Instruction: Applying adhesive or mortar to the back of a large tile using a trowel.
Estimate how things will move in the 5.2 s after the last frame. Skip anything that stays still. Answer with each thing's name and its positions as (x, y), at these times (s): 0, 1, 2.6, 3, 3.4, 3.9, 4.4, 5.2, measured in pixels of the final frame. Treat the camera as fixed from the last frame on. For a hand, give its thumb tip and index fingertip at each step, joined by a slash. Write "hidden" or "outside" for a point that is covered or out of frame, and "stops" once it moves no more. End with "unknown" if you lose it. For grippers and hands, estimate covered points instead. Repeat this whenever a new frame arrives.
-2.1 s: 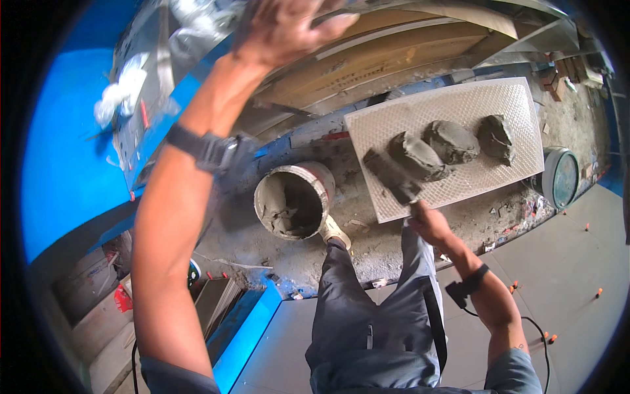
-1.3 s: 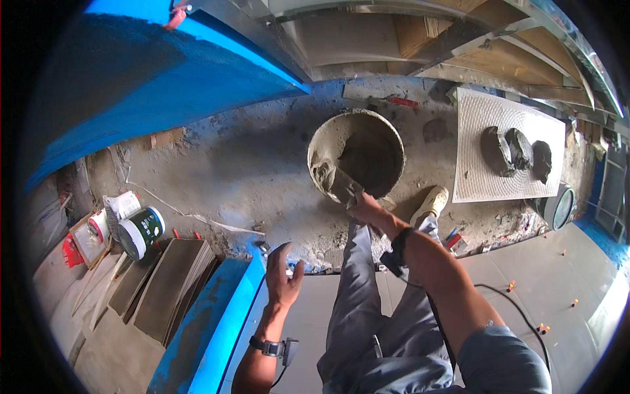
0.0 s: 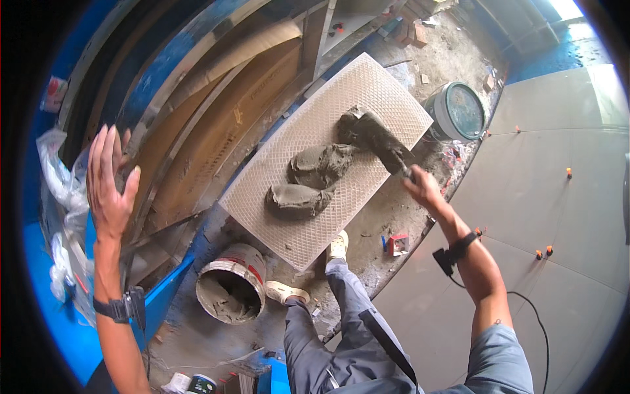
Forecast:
flat-bladed mortar trowel: (388, 153) (390, 148) (373, 147) (324, 196) (377, 125) (321, 198) (347, 179) (353, 164)
right hand: (404, 179)/(411, 179) (404, 169)/(410, 166) (393, 163)/(396, 159) (338, 211)/(341, 218) (391, 143)/(398, 145) (341, 210)/(348, 205) (366, 189)/(369, 192) (371, 166)/(375, 171)

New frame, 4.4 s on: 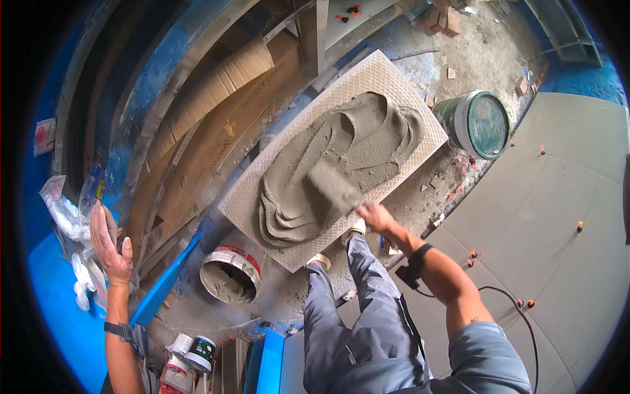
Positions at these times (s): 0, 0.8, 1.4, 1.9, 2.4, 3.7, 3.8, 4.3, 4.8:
flat-bladed mortar trowel: (341, 193) (349, 178) (364, 185) (430, 167) (324, 239) (293, 241) (296, 246) (279, 216) (288, 211)
right hand: (357, 208)/(363, 207) (366, 184)/(372, 186) (377, 205)/(379, 213) (436, 186)/(437, 193) (344, 258)/(351, 253) (311, 254)/(316, 257) (316, 261)/(324, 254) (293, 230)/(294, 239) (311, 226)/(317, 218)

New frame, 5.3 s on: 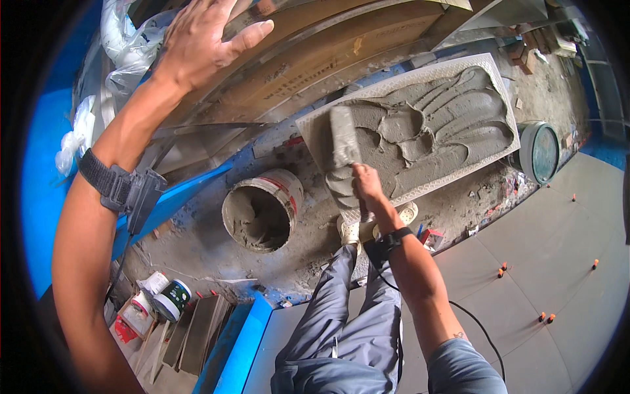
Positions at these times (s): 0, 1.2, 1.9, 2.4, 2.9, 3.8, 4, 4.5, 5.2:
flat-bladed mortar trowel: (345, 146) (481, 103) (464, 126) (477, 158) (457, 176) (376, 222) (381, 225) (370, 215) (394, 199)
left hand: (270, 30)/outside (242, 42)/outside (225, 49)/(211, 2) (227, 48)/(213, 0) (233, 42)/outside (259, 16)/outside (258, 16)/outside unknown
right hand: (356, 163)/(353, 175) (488, 121)/(489, 129) (479, 145)/(481, 153) (484, 177)/(485, 184) (467, 198)/(465, 204) (387, 240)/(384, 249) (386, 248)/(390, 248) (370, 240)/(372, 237) (390, 228)/(387, 228)

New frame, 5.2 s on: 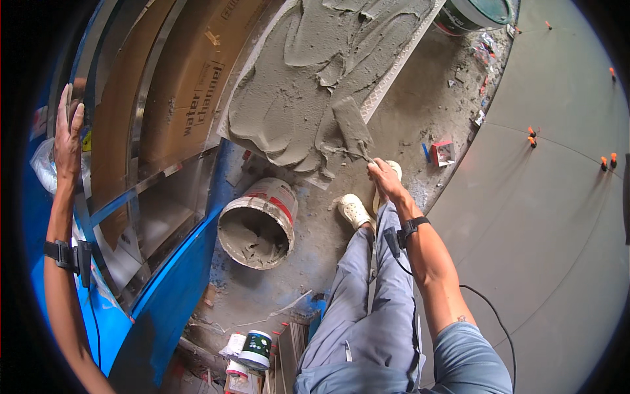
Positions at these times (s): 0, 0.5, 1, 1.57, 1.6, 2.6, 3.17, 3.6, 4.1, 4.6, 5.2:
flat-bladed mortar trowel: (356, 137) (335, 181) (395, 136) (387, 139) (371, 141) (302, 184) (290, 185) (269, 169) (323, 166) (331, 152) (307, 93)
left hand: (82, 109)/(68, 85) (83, 111)/(69, 87) (83, 110)/(70, 85) (87, 105)/(73, 81) (87, 106)/(72, 82) (84, 100)/(67, 83) (85, 93)/(69, 81) (85, 95)/(73, 80) (85, 97)/(70, 82) (86, 100)/(70, 87) (83, 93)/(71, 82)
right hand: (371, 167)/(372, 169) (363, 204)/(370, 199) (400, 164)/(404, 165) (401, 166)/(403, 171) (392, 169)/(394, 174) (333, 195)/(343, 187) (312, 191)/(321, 185) (288, 173)/(298, 167) (355, 181)/(357, 169) (353, 161)/(364, 163) (325, 109)/(329, 120)

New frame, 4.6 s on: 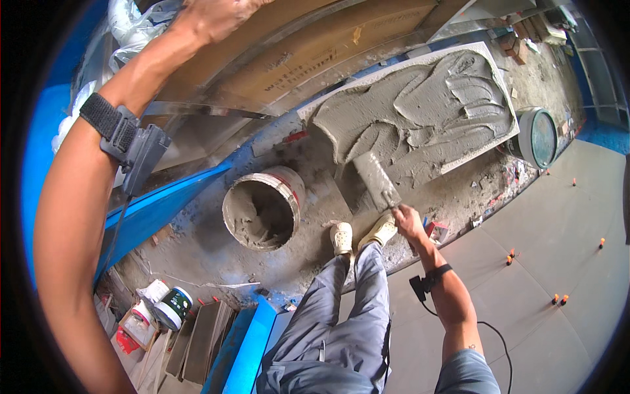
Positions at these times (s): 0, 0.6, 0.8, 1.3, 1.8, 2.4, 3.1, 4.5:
flat-bladed mortar trowel: (380, 189) (395, 136) (347, 138) (315, 145) (347, 119) (350, 138) (419, 137) (318, 106)
right hand: (394, 208)/(398, 213) (400, 157)/(397, 167) (358, 158)/(356, 168) (322, 169)/(332, 173) (342, 140)/(350, 153) (363, 169)/(372, 165) (436, 160)/(443, 163) (331, 117)/(337, 133)

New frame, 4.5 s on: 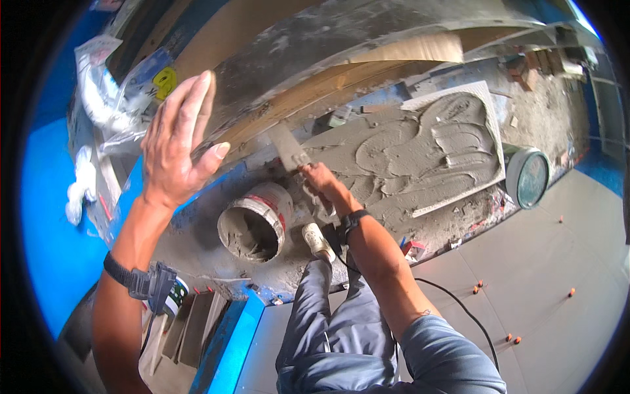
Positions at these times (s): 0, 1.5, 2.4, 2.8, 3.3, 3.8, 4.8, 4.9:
flat-bladed mortar trowel: (292, 154) (382, 228) (373, 235) (438, 211) (459, 186) (455, 202) (501, 171) (495, 174)
left hand: (231, 145)/(206, 75) (387, 15)/outside outside outside outside unknown
right hand: (304, 166)/(309, 179) (390, 248)/(390, 249) (382, 263)/(386, 259) (430, 238)/(432, 239) (453, 212)/(451, 213) (452, 227)/(453, 227) (500, 186)/(496, 190) (496, 192)/(492, 196)

